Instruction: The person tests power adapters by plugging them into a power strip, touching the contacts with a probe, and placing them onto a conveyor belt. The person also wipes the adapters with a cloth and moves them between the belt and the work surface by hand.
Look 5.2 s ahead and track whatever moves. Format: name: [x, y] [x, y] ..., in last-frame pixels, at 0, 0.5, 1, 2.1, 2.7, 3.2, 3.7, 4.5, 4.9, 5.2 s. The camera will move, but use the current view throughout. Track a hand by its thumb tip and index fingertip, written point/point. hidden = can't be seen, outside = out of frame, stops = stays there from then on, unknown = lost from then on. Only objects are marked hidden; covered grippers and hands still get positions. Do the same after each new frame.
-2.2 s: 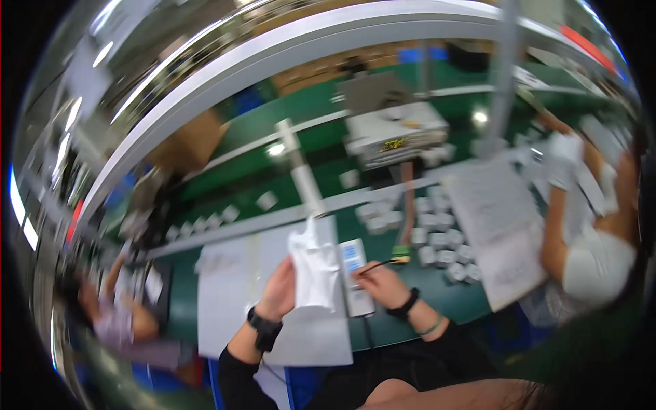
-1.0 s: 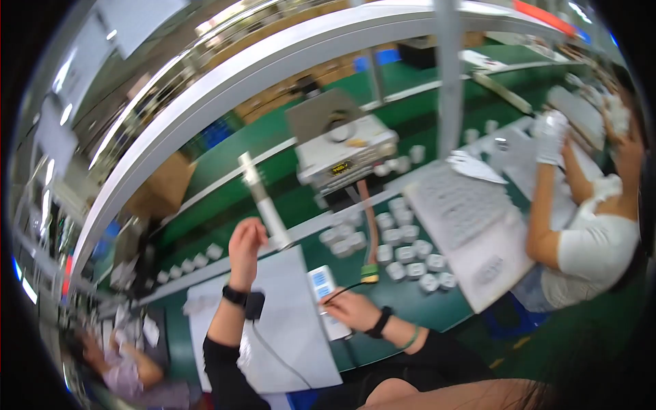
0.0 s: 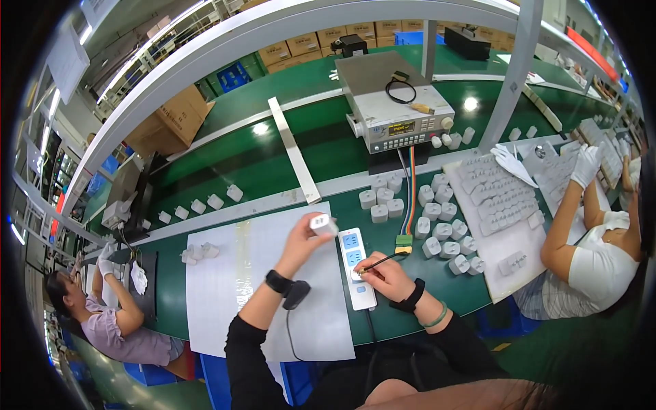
black probe cable with yellow plug: [366, 269] [367, 271] [388, 257] [359, 235] [364, 232] [356, 229] [353, 231] [363, 273] [365, 276] [368, 276]
white power adapter: [357, 274] [357, 274] [360, 274] [333, 170] [351, 166] [351, 166] [351, 166] [351, 166] [351, 166] hidden
white power adapter: [323, 224] [350, 239] [348, 239] [348, 239] [348, 239] [348, 239] [348, 239] [337, 231] [322, 166] [346, 162]
white power adapter: [235, 193] [235, 193] [235, 193] [235, 193] [258, 193] [353, 263] [361, 275] stops
white power adapter: [215, 202] [215, 202] [215, 202] [215, 202] [215, 202] [215, 202] [215, 202] [215, 202] [215, 202] [253, 211]
left hand: [329, 235]/[325, 217] [353, 252]/[348, 230] [362, 285]/[362, 266] [335, 176]/[332, 160] [275, 192]/[272, 179] [356, 275]/[354, 256] [347, 279]/[346, 255] [348, 245]/[346, 222] [331, 177]/[329, 158] [288, 169]/[288, 170]
right hand: [364, 277]/[358, 271] [364, 279]/[358, 273] [381, 261]/[376, 254] [358, 239]/[353, 234] [366, 236]/[360, 231] [356, 235]/[353, 230] [353, 237]/[351, 232] [364, 278]/[360, 272] stops

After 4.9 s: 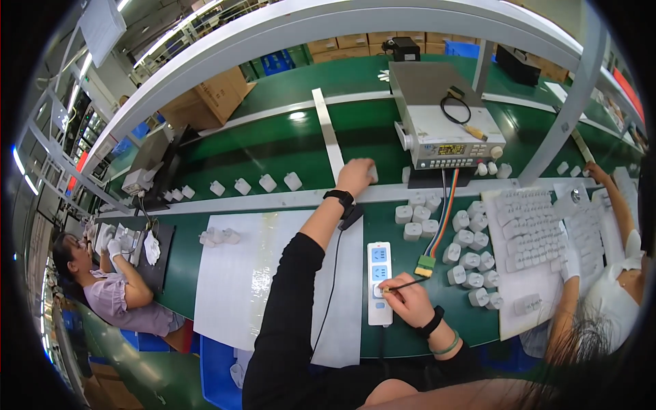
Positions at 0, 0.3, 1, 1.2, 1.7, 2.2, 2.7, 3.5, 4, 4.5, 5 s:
black probe cable with yellow plug: [390, 290] [392, 290] [387, 286] [389, 285] [388, 284] [398, 246] [392, 244] [387, 246] [387, 243] [386, 240] [396, 284]
white power adapter: [372, 173] [401, 177] [401, 177] [401, 177] [401, 177] [401, 177] [401, 177] hidden hidden hidden hidden
white power adapter: [379, 291] [379, 291] [379, 291] [379, 291] [381, 288] [388, 289] [363, 194] [405, 180] stops
white power adapter: [293, 181] [312, 195] [379, 242] [384, 251] stops
white power adapter: [268, 183] [268, 183] [268, 183] [268, 183] [268, 183] [268, 183] [268, 183] [311, 177] [386, 282] [383, 290] [383, 290]
left hand: [371, 180]/[372, 160] [329, 164]/[327, 165] [379, 252]/[380, 229] [382, 257]/[384, 236] [377, 287]/[379, 266] [387, 298]/[395, 279] [369, 203]/[362, 166] [303, 186]/[303, 176] [383, 292]/[385, 269] [364, 267]/[363, 242] [380, 260]/[380, 238]
right hand: [385, 295]/[383, 287] [388, 295]/[384, 287] [384, 292]/[381, 284] [386, 291]/[383, 284] [387, 289]/[383, 281] [403, 247]/[397, 244] [395, 248]/[390, 243] [389, 253]/[386, 246] [389, 249]/[386, 244] [383, 249]/[383, 243] [391, 292]/[387, 287]

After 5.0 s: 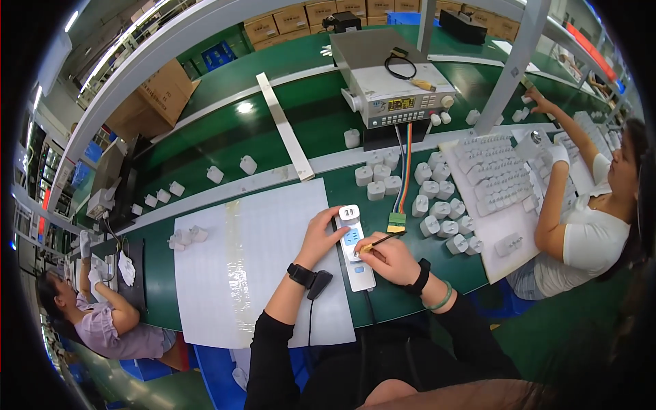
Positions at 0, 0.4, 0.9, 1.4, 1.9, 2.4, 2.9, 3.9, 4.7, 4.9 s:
black probe cable with yellow plug: [367, 247] [361, 250] [354, 255] [360, 250] [359, 251] [380, 242] [356, 209] [331, 211] [347, 207] [346, 208]
white power adapter: [350, 214] [318, 162] [349, 128] [349, 128] [349, 128] [349, 128] [349, 128] hidden hidden hidden
white power adapter: [356, 254] [356, 254] [356, 254] [356, 254] [356, 254] [357, 255] [339, 244] [354, 137] stops
white power adapter: [248, 165] [248, 165] [248, 165] [283, 151] [348, 216] stops
white power adapter: [215, 174] [215, 174] [215, 174] [215, 174] [215, 174] [215, 174] [215, 174] [242, 168] [352, 241] [358, 250]
left hand: [346, 229]/[341, 207] [319, 174]/[312, 155] [302, 148]/[298, 130] [278, 155]/[276, 142] [346, 228]/[342, 209] [356, 269]/[356, 247] [341, 260]/[339, 240] [239, 170]/[233, 157] [345, 254]/[342, 232] [356, 263]/[355, 242]
right hand: [364, 257]/[359, 252] [357, 257]/[355, 251] [351, 265]/[347, 256] [354, 260]/[351, 251] [357, 260]/[352, 253] [373, 247]/[367, 239] [352, 218]/[349, 215] [331, 219]/[330, 216] [343, 214]/[341, 211] [344, 215]/[341, 209]

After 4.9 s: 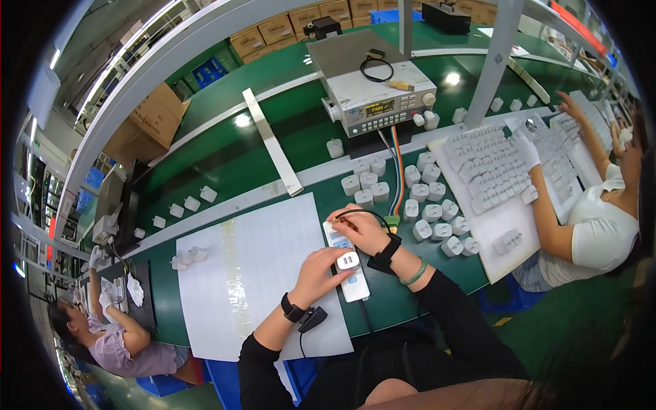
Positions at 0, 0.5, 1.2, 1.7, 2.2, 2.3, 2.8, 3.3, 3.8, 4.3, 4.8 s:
black probe cable with yellow plug: [337, 218] [340, 220] [355, 213] [354, 261] [352, 265] [361, 263] [350, 264] [352, 260] [354, 259] [346, 214] [338, 223]
white power adapter: [331, 228] [331, 228] [326, 226] [311, 218] [296, 150] [319, 145] stops
white power adapter: [347, 261] [344, 266] [344, 266] [344, 266] [344, 266] [344, 266] [344, 266] [344, 266] [345, 266] [347, 265] [308, 150]
white power adapter: [208, 194] [208, 194] [208, 194] [208, 194] [208, 194] [208, 194] [233, 171] [335, 224] stops
left hand: [351, 272]/[349, 251] [335, 239]/[327, 215] [345, 238]/[341, 220] [338, 229]/[332, 207] [316, 163]/[315, 147] [318, 160]/[316, 144] [238, 180]/[233, 168] [340, 234]/[332, 216] [354, 278]/[355, 254] [355, 277]/[356, 253] [310, 158]/[306, 140]
right hand: [335, 226]/[333, 219] [339, 226]/[335, 219] [351, 217]/[344, 214] [355, 265]/[351, 260] [353, 271]/[347, 264] [360, 267]/[354, 260] [345, 272]/[342, 265] [351, 267]/[346, 260] [353, 267]/[350, 260] [343, 221]/[341, 220] [339, 229]/[337, 225]

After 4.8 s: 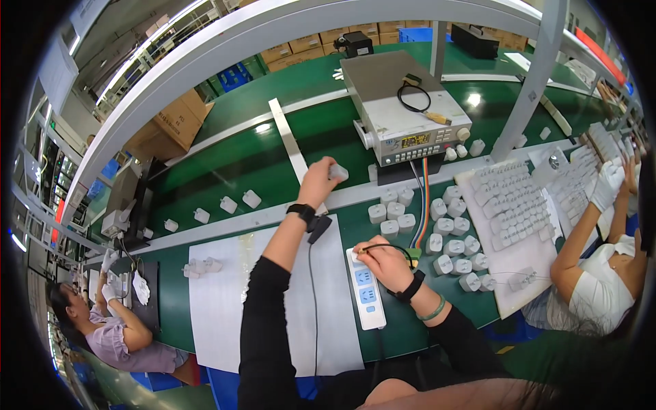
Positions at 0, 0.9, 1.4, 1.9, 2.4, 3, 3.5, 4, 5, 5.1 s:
black probe cable with yellow plug: [362, 250] [363, 247] [361, 247] [362, 247] [380, 276] [371, 289] [373, 299] [373, 291] stops
white power adapter: [338, 173] [370, 184] [370, 184] [370, 184] [370, 184] [370, 184] hidden hidden hidden hidden
white power adapter: [356, 255] [356, 255] [356, 255] [356, 257] [364, 254] [338, 183] [366, 178] stops
white power adapter: [251, 199] [333, 253] [370, 297] stops
white power adapter: [229, 205] [229, 205] [229, 205] [229, 205] [229, 205] [229, 205] [229, 205] [330, 211] [360, 258] [360, 258]
left hand: [337, 179]/[334, 160] [327, 260]/[320, 240] [366, 301]/[365, 281] [361, 263]/[359, 244] [364, 261]/[363, 241] [332, 185]/[331, 165] [294, 177]/[297, 165] [322, 220]/[320, 200] [367, 300]/[370, 282] [371, 300]/[374, 282]
right hand: [362, 256]/[361, 252] [365, 253]/[361, 248] [360, 252]/[359, 245] [362, 251]/[359, 247] [382, 279]/[374, 278] [369, 296]/[366, 289] [369, 306]/[365, 295] [371, 298]/[367, 291] [373, 295]/[368, 290] [380, 294]/[376, 289]

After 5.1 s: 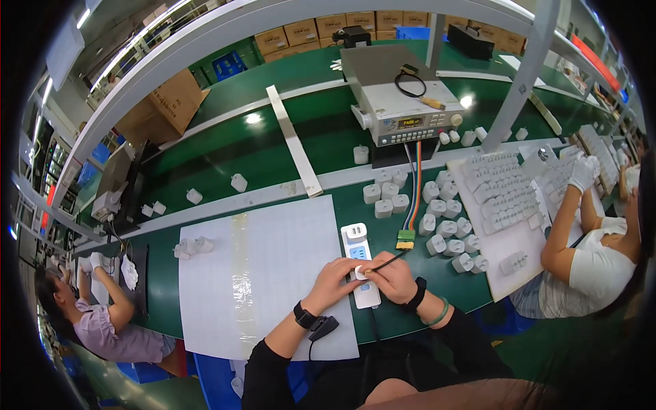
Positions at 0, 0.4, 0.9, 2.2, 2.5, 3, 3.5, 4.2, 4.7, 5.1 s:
black probe cable with yellow plug: [370, 271] [367, 219] [358, 227] [353, 222] [354, 225] [378, 240] [371, 270] [369, 276] [359, 270] [364, 271]
white power adapter: [362, 273] [365, 273] [336, 153] [364, 156] [364, 156] [364, 156] [364, 156] hidden hidden hidden
white power adapter: [356, 233] [356, 233] [356, 233] [356, 233] [356, 233] [357, 231] [358, 231] [340, 153] stops
white power adapter: [239, 182] [239, 182] [239, 182] [365, 271] [372, 274] [364, 272] stops
white power adapter: [195, 196] [195, 196] [195, 196] [195, 196] [195, 196] [195, 196] [195, 196] [195, 196] [251, 170] [357, 230]
left hand: [363, 282]/[366, 264] [365, 283]/[369, 263] [334, 164]/[333, 142] [355, 280]/[356, 260] [351, 273]/[353, 251] [355, 244]/[355, 225] [353, 238]/[354, 216] [297, 158]/[300, 148] [248, 183]/[240, 172] [354, 245]/[356, 220]
right hand: [373, 273]/[369, 268] [366, 225]/[362, 224] [359, 232]/[356, 229] [352, 231]/[350, 228] [353, 231]/[350, 227] [382, 246]/[373, 243] [369, 274]/[364, 269] [368, 282]/[363, 274] [358, 281]/[352, 272] [363, 278]/[358, 270]

